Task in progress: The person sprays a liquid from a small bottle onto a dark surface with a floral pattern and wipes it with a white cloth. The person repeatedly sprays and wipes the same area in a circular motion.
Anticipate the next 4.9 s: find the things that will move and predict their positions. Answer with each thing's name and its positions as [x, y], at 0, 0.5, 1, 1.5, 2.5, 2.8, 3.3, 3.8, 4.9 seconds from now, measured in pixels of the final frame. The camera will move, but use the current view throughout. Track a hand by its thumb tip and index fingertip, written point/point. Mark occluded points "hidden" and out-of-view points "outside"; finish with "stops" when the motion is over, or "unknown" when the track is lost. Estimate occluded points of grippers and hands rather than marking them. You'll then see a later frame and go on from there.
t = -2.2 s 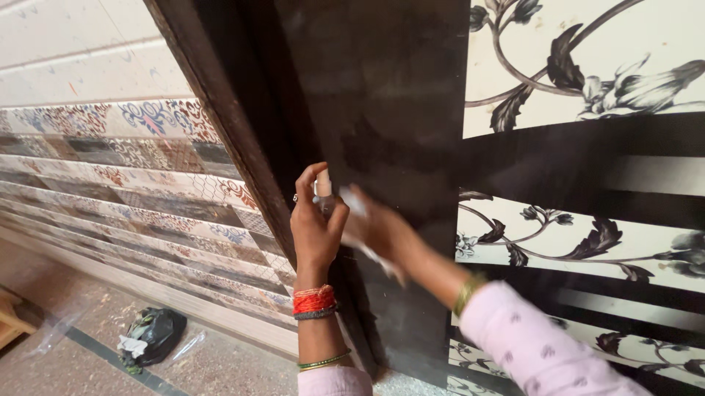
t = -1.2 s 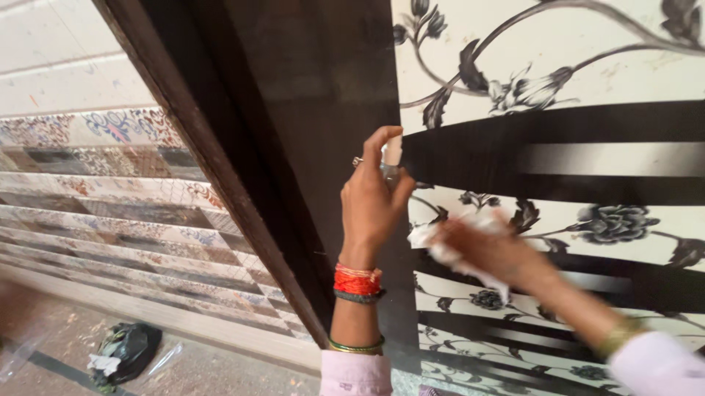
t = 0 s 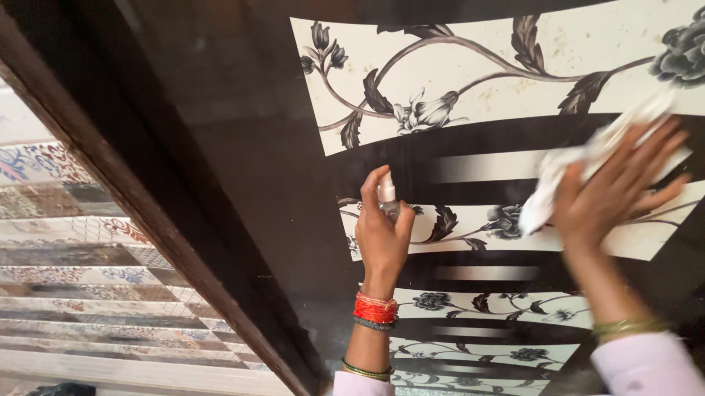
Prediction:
small clear spray bottle: [388, 205] [397, 210] [528, 169] [590, 183] outside outside outside outside outside
white cloth: [595, 160] [506, 76] [550, 150] [556, 157] [504, 125] outside outside outside outside
left hand: [405, 205]/[382, 170] [417, 208]/[393, 173] [556, 163]/[528, 115] [576, 169]/[564, 125] [570, 127]/[550, 88] outside outside outside outside
right hand: [560, 160]/[620, 125] [460, 124]/[496, 58] [546, 179]/[582, 117] [579, 201]/[606, 154] [699, 233]/outside outside outside outside outside

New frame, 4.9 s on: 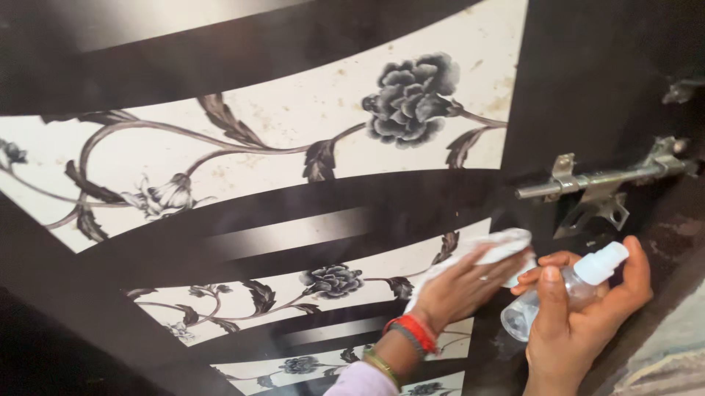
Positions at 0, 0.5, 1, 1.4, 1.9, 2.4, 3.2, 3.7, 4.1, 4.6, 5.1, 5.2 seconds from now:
small clear spray bottle: [562, 293] [456, 276] [388, 299] [362, 324] [379, 331] [428, 323] [445, 310] [444, 315] [338, 347] [325, 351] [315, 356] [310, 361]
white cloth: [479, 262] [223, 215] [295, 251] [421, 269] [227, 312] [208, 319] [284, 296] [396, 274] [309, 304] [180, 334] [298, 320] [186, 338]
left hand: [497, 279]/[528, 247] [303, 211]/[252, 192] [334, 263]/[314, 236] [400, 267]/[380, 233] [285, 306]/[251, 304] [271, 297]/[221, 301] [337, 297]/[313, 279] [409, 295]/[409, 270] [339, 307]/[314, 290] [243, 320]/[200, 312] [314, 333]/[310, 309] [238, 338]/[211, 326]
right hand: [547, 266]/[619, 249] [435, 275]/[470, 239] [372, 303]/[387, 264] [347, 324]/[358, 294] [363, 322]/[376, 299] [407, 311]/[423, 298] [426, 307]/[455, 277] [419, 309]/[442, 291] [332, 345]/[332, 318] [313, 349]/[315, 320] [306, 357]/[304, 336] [298, 359]/[299, 339]

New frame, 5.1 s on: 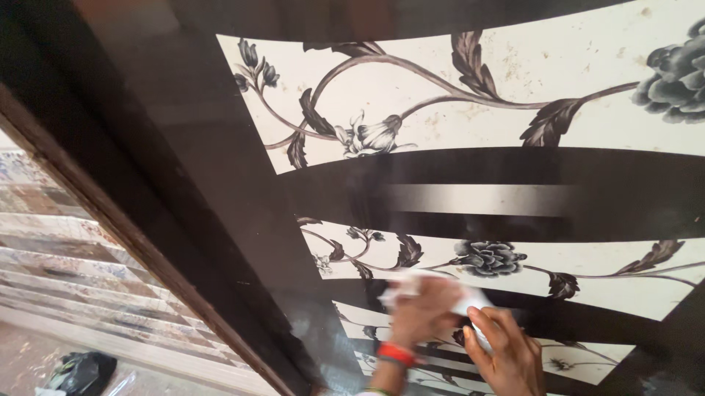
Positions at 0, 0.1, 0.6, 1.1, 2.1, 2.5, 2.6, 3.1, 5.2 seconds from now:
small clear spray bottle: [483, 337] [478, 340] [515, 339] [375, 279] [293, 186] [231, 172] [228, 169] [182, 194] [439, 203]
white cloth: [435, 295] [331, 280] [460, 255] [438, 246] [141, 202] [267, 183] [207, 184] [250, 185] [485, 110]
left hand: [451, 313]/[451, 287] [375, 294]/[355, 276] [472, 282]/[478, 254] [408, 260]/[401, 232] [183, 200]/[135, 171] [295, 210]/[279, 168] [244, 202]/[215, 167] [293, 219]/[253, 181] [454, 154]/[448, 112]
right hand: [466, 333]/[477, 312] [457, 333]/[472, 314] [497, 327]/[512, 312] [368, 274]/[377, 251] [279, 186]/[266, 144] [225, 171]/[197, 136] [219, 168]/[187, 133] [182, 190]/[139, 161] [411, 196]/[429, 126]

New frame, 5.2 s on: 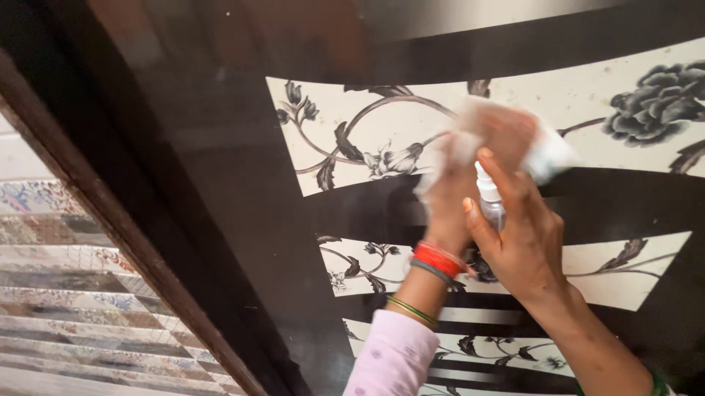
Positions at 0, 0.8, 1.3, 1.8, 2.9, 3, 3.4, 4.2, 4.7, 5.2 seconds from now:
small clear spray bottle: [491, 205] [614, 182] [686, 175] outside outside outside outside outside outside outside
white cloth: [501, 143] [626, 168] [492, 87] [535, 126] outside outside outside [703, 203] [629, 178] [540, 188]
left hand: [479, 174]/[473, 144] [598, 200]/[598, 178] [548, 115]/[535, 60] [578, 154]/[593, 100] outside outside outside outside [654, 207]/[662, 164] [576, 209]/[555, 178]
right hand: [466, 202]/[488, 156] [579, 180]/[624, 123] [642, 169]/[699, 119] outside outside outside outside [700, 251]/outside outside outside

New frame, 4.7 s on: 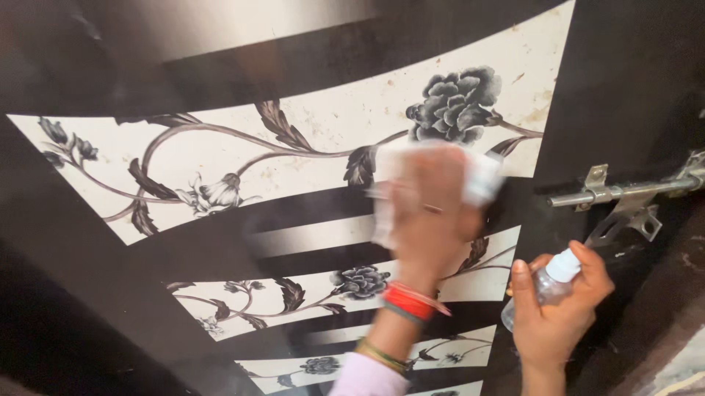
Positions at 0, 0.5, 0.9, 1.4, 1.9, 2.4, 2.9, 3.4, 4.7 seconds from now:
small clear spray bottle: [544, 288] [540, 275] [470, 282] [373, 304] [389, 302] [430, 308] [414, 301] [461, 289] [485, 274]
white cloth: [435, 181] [362, 202] [492, 264] [301, 291] [253, 294] [443, 257] [348, 256] [213, 185] [305, 141]
left hand: [462, 206]/[454, 166] [403, 217]/[371, 191] [466, 281]/[459, 250] [341, 288]/[308, 277] [300, 291]/[254, 283] [439, 286]/[440, 247] [379, 273]/[357, 246] [278, 183]/[234, 160] [361, 159]/[321, 126]
right hand: [517, 264]/[571, 247] [510, 259]/[560, 233] [444, 276]/[480, 247] [363, 303]/[371, 272] [369, 299]/[381, 275] [400, 295]/[419, 285] [392, 292]/[410, 276] [434, 279]/[466, 254] [455, 266]/[490, 242]

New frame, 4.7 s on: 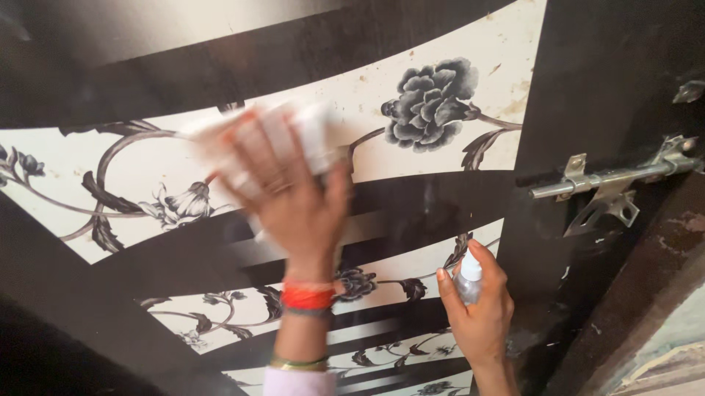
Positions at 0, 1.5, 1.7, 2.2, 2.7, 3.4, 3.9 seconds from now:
small clear spray bottle: [469, 282] [463, 301] [450, 303] [351, 249] [113, 263] [29, 320] [70, 337]
white cloth: [270, 148] [279, 46] outside [286, 105] [169, 161] [123, 172] [11, 353]
left hand: [334, 165]/[287, 131] [337, 106]/[294, 28] [73, 129]/outside [326, 157]/[300, 89] [157, 182]/[61, 154] [162, 203]/[88, 158] [51, 306]/outside
right hand: [438, 274]/[474, 247] [436, 293]/[474, 262] [422, 290]/[460, 265] [316, 247]/[350, 204] [127, 261]/[51, 218] [53, 311]/outside [75, 322]/outside

